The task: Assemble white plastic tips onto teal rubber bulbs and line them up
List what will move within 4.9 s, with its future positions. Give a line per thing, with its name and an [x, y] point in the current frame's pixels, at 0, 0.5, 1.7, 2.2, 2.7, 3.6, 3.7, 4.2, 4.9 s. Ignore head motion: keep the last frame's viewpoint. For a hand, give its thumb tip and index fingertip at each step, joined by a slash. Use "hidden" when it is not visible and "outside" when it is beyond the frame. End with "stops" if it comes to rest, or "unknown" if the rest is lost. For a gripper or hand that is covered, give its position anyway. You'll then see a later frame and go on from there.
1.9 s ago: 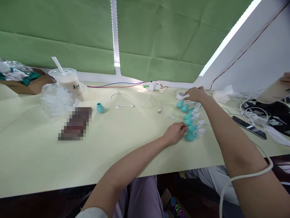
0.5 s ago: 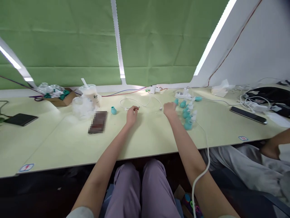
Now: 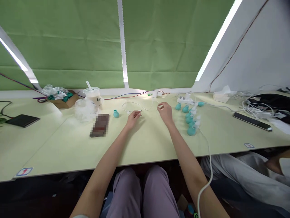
white plastic nozzle tip: [137, 114] [137, 114] [142, 118] [142, 118] [143, 117] [141, 116] [141, 116] [142, 116] [139, 113]
left hand: [140, 114]/[141, 112] [140, 115]/[139, 113] [143, 120]/[143, 118] [144, 120]/[144, 118] [146, 118]/[145, 116] [143, 116]/[142, 115] [143, 116]/[142, 114] [144, 116]/[142, 115] [142, 114]/[141, 112]
right hand: [158, 108]/[156, 107] [152, 115]/[150, 113] [144, 118]/[144, 118] [144, 119]/[145, 118] [144, 118]/[143, 116] [142, 118]/[142, 115] [142, 118]/[141, 115] [141, 118]/[140, 116] [144, 116]/[145, 114]

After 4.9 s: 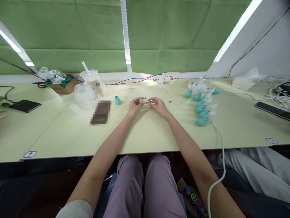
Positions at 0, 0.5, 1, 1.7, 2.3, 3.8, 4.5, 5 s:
white plastic nozzle tip: [142, 101] [142, 101] [143, 101] [148, 107] [148, 107] [148, 107] [148, 107] hidden
small white plastic cap: [131, 99] [131, 99] [131, 99] [131, 100] [130, 100] [146, 102] [147, 103] [146, 104]
left hand: [146, 102]/[144, 99] [146, 102]/[145, 100] [148, 102]/[144, 101] [138, 104]/[140, 99] [131, 104]/[131, 101] [146, 103]/[144, 103] stops
right hand: [148, 104]/[149, 102] [167, 103]/[164, 102] [164, 103]/[163, 104] [161, 103]/[160, 104] [160, 103]/[157, 103] [148, 101]/[148, 100] [148, 102]/[149, 102] [149, 104]/[149, 103]

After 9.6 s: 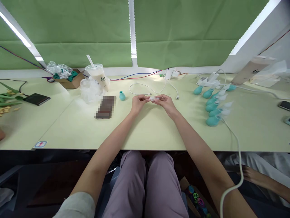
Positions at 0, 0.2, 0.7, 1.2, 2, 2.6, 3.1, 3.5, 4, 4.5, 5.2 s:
teal rubber bulb: [122, 96] [122, 96] [122, 96] [122, 96] [122, 96] [122, 96] [133, 95] [149, 102] [148, 102] [148, 104] [149, 104]
white plastic nozzle tip: [153, 99] [153, 99] [154, 101] [155, 102] [155, 102] [156, 99] [164, 91] [160, 96] [158, 101] [157, 104] [158, 104]
small white plastic cap: [151, 98] [151, 99] [153, 100] [153, 101] [152, 102] [155, 99] [163, 93] [157, 98] [155, 101] [154, 104] [154, 104]
left hand: [152, 99]/[150, 99] [152, 100]/[151, 100] [153, 100]/[152, 101] [154, 100]/[153, 102] [149, 103]/[152, 106] [143, 96]/[140, 88] [138, 97]/[137, 94] [155, 104]/[153, 102] [153, 104]/[151, 102] [152, 106]/[151, 104] [154, 106]/[152, 105]
right hand: [155, 100]/[156, 98] [155, 101]/[156, 99] [156, 101]/[154, 98] [156, 102]/[154, 99] [153, 104]/[154, 100] [154, 101]/[153, 99] [162, 92]/[157, 92] [156, 97]/[155, 97] [155, 102]/[154, 100] [155, 105]/[153, 103] [153, 105]/[154, 102]

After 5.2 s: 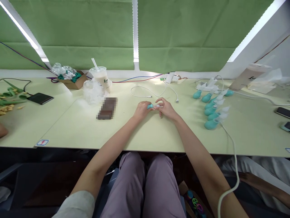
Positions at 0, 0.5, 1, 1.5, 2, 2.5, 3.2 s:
teal rubber bulb: [150, 107] [151, 106] [153, 102] [164, 99] [164, 98] [168, 98] [197, 93]
white plastic nozzle tip: [158, 106] [159, 105] [159, 92] [168, 88] [168, 90] [173, 87] [201, 85]
small white plastic cap: [155, 107] [156, 106] [156, 97] [166, 93] [166, 94] [170, 92] hidden
left hand: [154, 109]/[152, 107] [155, 108]/[153, 106] [153, 106]/[153, 94] [145, 98]/[141, 89] [143, 101]/[145, 95] [144, 103]/[147, 99] [144, 104]/[147, 101]
right hand: [154, 107]/[154, 104] [154, 106]/[156, 103] [152, 101]/[149, 97] [161, 96]/[160, 98] [160, 98]/[160, 96] [165, 95]/[165, 97] [193, 93]/[201, 91]

